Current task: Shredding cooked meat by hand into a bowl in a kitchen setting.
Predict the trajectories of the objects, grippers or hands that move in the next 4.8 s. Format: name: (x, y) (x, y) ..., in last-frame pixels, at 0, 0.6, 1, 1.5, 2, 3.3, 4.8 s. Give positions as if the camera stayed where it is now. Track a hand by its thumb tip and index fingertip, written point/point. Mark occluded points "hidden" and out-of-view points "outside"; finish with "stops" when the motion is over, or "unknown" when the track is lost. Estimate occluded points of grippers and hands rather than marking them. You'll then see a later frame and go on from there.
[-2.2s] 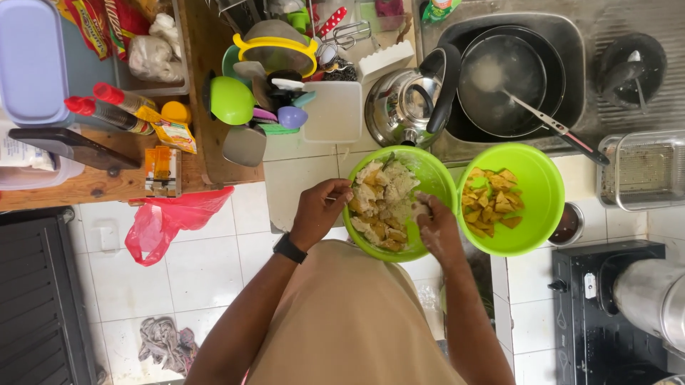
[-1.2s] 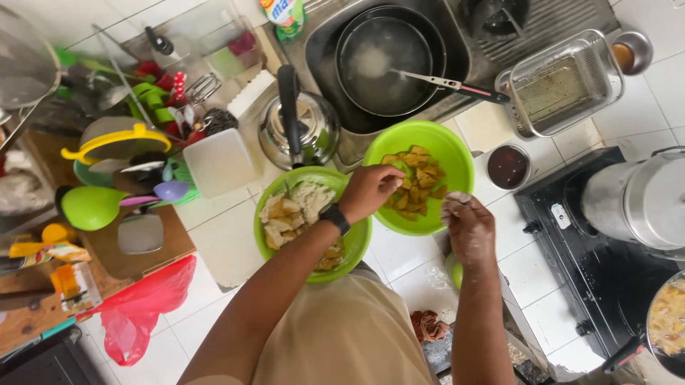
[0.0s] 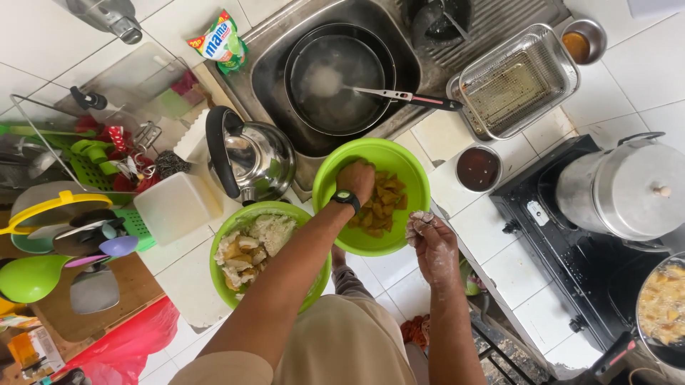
triangular fried tofu piece: hidden (376, 176) (319, 221) (240, 275) (226, 289) (209, 266) (209, 272)
left hand: (369, 178)/(366, 179) (370, 176)/(368, 176) (308, 224)/(311, 215) (231, 277)/(236, 270) (218, 303)/(223, 291) (204, 269)/(204, 264) (205, 276)/(203, 271)
right hand: (414, 220)/(411, 213) (412, 226)/(409, 219) (342, 230)/(338, 222) (243, 295)/(245, 278) (234, 303)/(235, 294) (274, 245)/(286, 247) (293, 250)/(288, 245)

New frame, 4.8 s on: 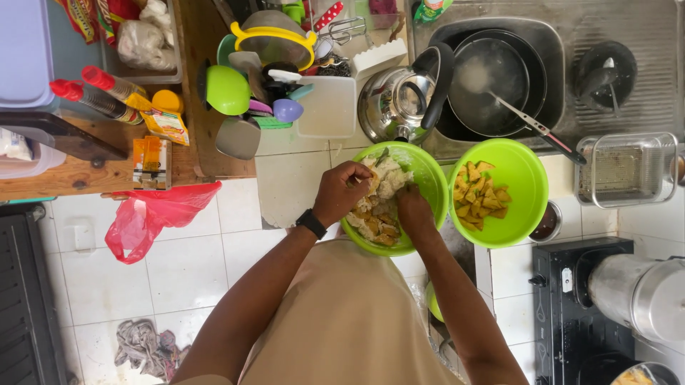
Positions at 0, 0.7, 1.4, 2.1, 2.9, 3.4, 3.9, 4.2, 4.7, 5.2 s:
triangular fried tofu piece: (374, 182) (370, 182) (371, 184) (372, 184) (372, 184) (372, 184) (371, 183) (371, 183) (373, 185) (387, 190)
dough-coated fried tofu piece: hidden hidden hidden (394, 217) (398, 188) (390, 171) stops
left hand: (368, 183)/(368, 178) (366, 181)/(366, 178) (366, 184)/(367, 179) (366, 184)/(366, 179) (366, 182)/(368, 176) (366, 181)/(368, 176) (364, 181)/(367, 176) (364, 182)/(367, 176) (368, 183)/(371, 176) (380, 188)/(383, 182)
right hand: (407, 204)/(403, 197) (400, 195)/(407, 190) (408, 198)/(408, 198) (403, 214)/(405, 215) (406, 187)/(405, 179) (410, 181)/(412, 173) (397, 205)/(406, 195) (399, 202)/(404, 198) (402, 201)/(404, 197) (410, 203)/(410, 202)

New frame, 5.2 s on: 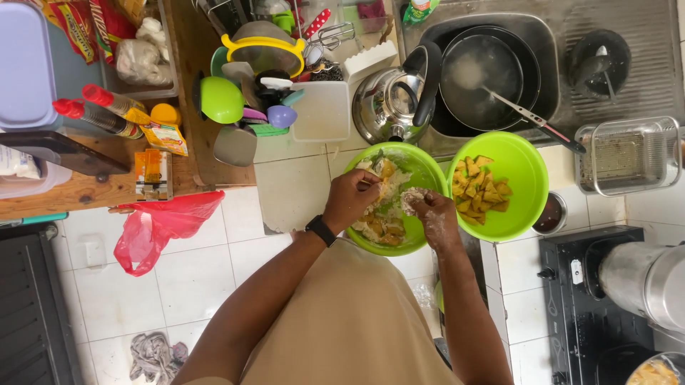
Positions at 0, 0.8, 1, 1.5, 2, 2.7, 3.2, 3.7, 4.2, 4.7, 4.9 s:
triangular fried tofu piece: (383, 187) (407, 192) (404, 193) (405, 195) (404, 192) (403, 194) (398, 188) (403, 196) (400, 190) (403, 204) (401, 198)
left hand: (375, 185)/(379, 180) (398, 193)/(400, 191) (395, 194)/(397, 192) (397, 196)/(400, 194) (397, 190)/(401, 188) (400, 199)/(401, 188) (398, 195)/(395, 180) (403, 206)/(402, 194) (398, 198)/(399, 183) (401, 208)/(403, 197) (401, 203)/(400, 192)
right hand: (407, 199)/(406, 198) (415, 199)/(418, 182) (416, 202)/(415, 187) (417, 203)/(418, 188) (407, 208)/(414, 190) (414, 206)/(429, 190) (411, 201)/(411, 190) (409, 207)/(416, 195) (413, 192)/(417, 184) (411, 206)/(417, 198) (405, 206)/(412, 199)

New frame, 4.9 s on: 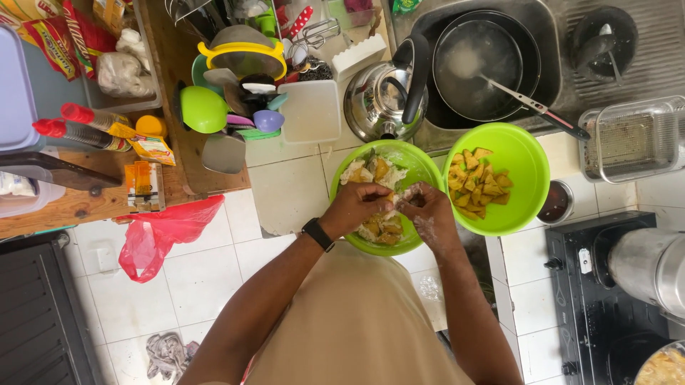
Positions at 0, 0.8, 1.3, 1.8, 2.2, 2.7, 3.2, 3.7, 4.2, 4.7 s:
triangular fried tofu piece: (392, 199) (386, 194) (383, 193) (384, 193) (385, 195) (379, 191) (380, 189) (378, 200) (377, 192) (376, 167)
left hand: (391, 204)/(391, 193) (391, 208)/(388, 192) (387, 209)/(385, 192) (389, 210)/(386, 200) (387, 203)/(386, 190) (376, 189)/(377, 176) (385, 201)/(381, 185) (382, 218)/(382, 196) (374, 194)/(376, 181) (378, 177)/(379, 155)
right hand: (396, 207)/(403, 200) (396, 207)/(398, 199) (397, 212)/(395, 197) (394, 204)/(393, 198) (398, 205)/(395, 197) (401, 204)/(403, 191) (392, 208)/(399, 199) (389, 213)/(394, 197) (389, 201)/(391, 188) (392, 181)/(393, 169)

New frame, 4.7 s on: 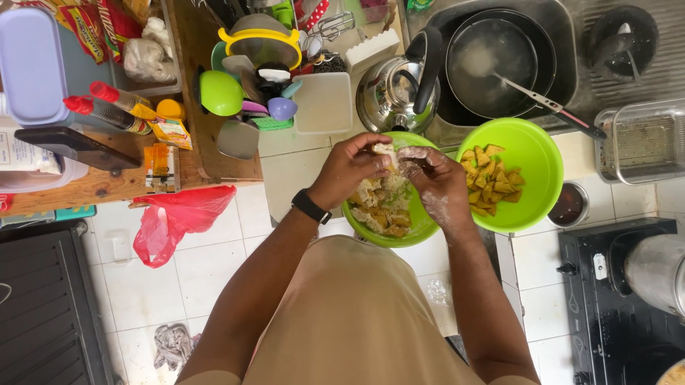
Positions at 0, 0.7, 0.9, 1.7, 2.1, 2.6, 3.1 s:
triangular fried tofu piece: (387, 157) (386, 190) (371, 204) (363, 212) (369, 224) (369, 224) hidden
left hand: (389, 160)/(391, 140) (377, 194)/(384, 160) (362, 203)/(378, 173) (347, 209)/(363, 198) (368, 201)/(382, 189) (490, 179)/(495, 176) (490, 185)/(481, 188)
right hand: (402, 165)/(404, 153) (393, 206)/(397, 184) (381, 219)/(386, 206) (372, 221)/(375, 207) (412, 207)/(413, 199) (528, 229)/(525, 218) (584, 249)/(582, 238)

